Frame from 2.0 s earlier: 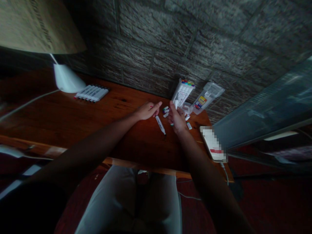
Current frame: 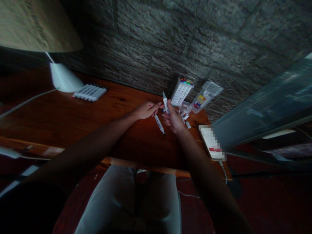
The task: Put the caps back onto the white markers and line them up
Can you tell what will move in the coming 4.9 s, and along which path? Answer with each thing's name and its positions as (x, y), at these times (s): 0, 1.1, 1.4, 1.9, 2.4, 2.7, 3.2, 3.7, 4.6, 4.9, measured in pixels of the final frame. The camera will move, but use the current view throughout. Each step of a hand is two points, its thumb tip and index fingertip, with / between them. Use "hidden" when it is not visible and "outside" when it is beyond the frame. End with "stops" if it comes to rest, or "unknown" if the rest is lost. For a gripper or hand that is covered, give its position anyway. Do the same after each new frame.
right hand: (167, 99)/(160, 108) (168, 99)/(162, 112) (168, 98)/(160, 110) (173, 96)/(167, 110) (164, 102)/(164, 109) (164, 102)/(163, 107) (164, 101)/(161, 108) (164, 102)/(163, 108) (162, 102)/(161, 109) (164, 102)/(159, 108)

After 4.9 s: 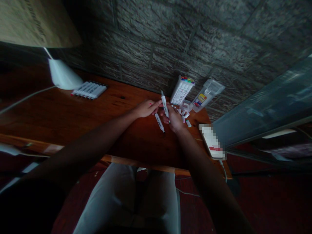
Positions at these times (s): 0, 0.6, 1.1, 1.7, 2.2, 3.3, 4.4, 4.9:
right hand: (164, 99)/(159, 105) (165, 100)/(163, 105) (164, 99)/(163, 103) (160, 102)/(161, 109) (161, 102)/(161, 112) (159, 103)/(161, 111) stops

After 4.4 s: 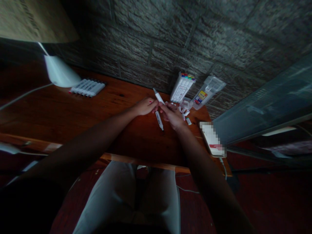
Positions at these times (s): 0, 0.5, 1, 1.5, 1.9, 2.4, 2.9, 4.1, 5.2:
white marker with green tip: (160, 100) (160, 100) (160, 100) (160, 100) (160, 100) (161, 101) (164, 101) (168, 101) (168, 101)
right hand: (158, 101)/(161, 109) (157, 102)/(159, 108) (157, 102)/(159, 109) (157, 101)/(160, 110) (158, 100)/(160, 110) (160, 98)/(159, 109) (163, 97)/(161, 103) (167, 95)/(165, 102) (170, 93)/(163, 103)

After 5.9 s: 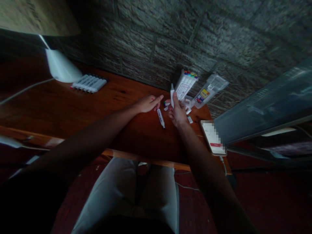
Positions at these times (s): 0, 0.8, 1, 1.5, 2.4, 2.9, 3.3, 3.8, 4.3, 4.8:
left hand: (163, 96)/(157, 110) (163, 96)/(157, 110) (163, 96)/(157, 110) (163, 96)/(157, 110) (163, 88)/(164, 101) (170, 112)/(174, 94) (169, 119)/(175, 95) (170, 115)/(176, 97) (170, 112)/(175, 99) (168, 110)/(173, 96)
right hand: (174, 90)/(167, 101) (171, 94)/(166, 100) (169, 94)/(167, 98) (166, 97)/(168, 102) (170, 92)/(165, 101) (173, 91)/(169, 96) (180, 88)/(171, 94) (181, 88)/(173, 99) (181, 89)/(171, 96) (177, 89)/(169, 97)

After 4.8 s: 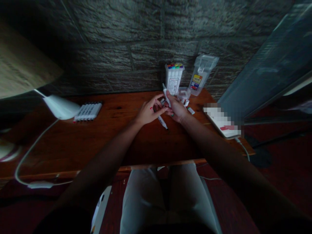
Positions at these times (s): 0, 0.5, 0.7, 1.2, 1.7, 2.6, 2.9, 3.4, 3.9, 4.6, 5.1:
white marker with green tip: (167, 98) (169, 94) (167, 95) (165, 92) (168, 93) (169, 94) (166, 95) (162, 96) (165, 95) (164, 91) (164, 96)
left hand: (166, 109)/(166, 94) (167, 115)/(167, 91) (167, 114)/(167, 93) (165, 111)/(166, 94) (162, 101)/(162, 92) (155, 96)/(158, 97) (155, 96)/(159, 97) (156, 96)/(159, 101) stops
right hand: (166, 86)/(163, 95) (170, 86)/(163, 91) (167, 85)/(161, 89) (163, 87)/(159, 88) (167, 86)/(161, 90) (170, 84)/(163, 92) (167, 85)/(165, 98) (157, 95)/(160, 101) (162, 89)/(161, 99) (164, 88)/(159, 96) (163, 89)/(158, 96)

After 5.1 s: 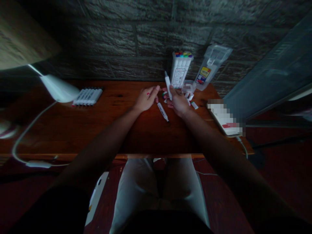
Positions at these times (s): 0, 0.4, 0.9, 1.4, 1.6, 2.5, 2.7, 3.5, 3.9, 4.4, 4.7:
white marker with green tip: (169, 86) (169, 85) (167, 87) (171, 84) (169, 85) (174, 84) (173, 81) (170, 85) (171, 83) (166, 87) (168, 86)
right hand: (169, 78)/(162, 86) (170, 75)/(162, 86) (168, 77)/(162, 89) (174, 76)/(164, 86) (171, 76)/(162, 87) (176, 72)/(167, 81) (170, 76)/(166, 84) (171, 76)/(165, 88) (172, 76)/(164, 86) (166, 79)/(160, 87) (168, 78)/(163, 89)

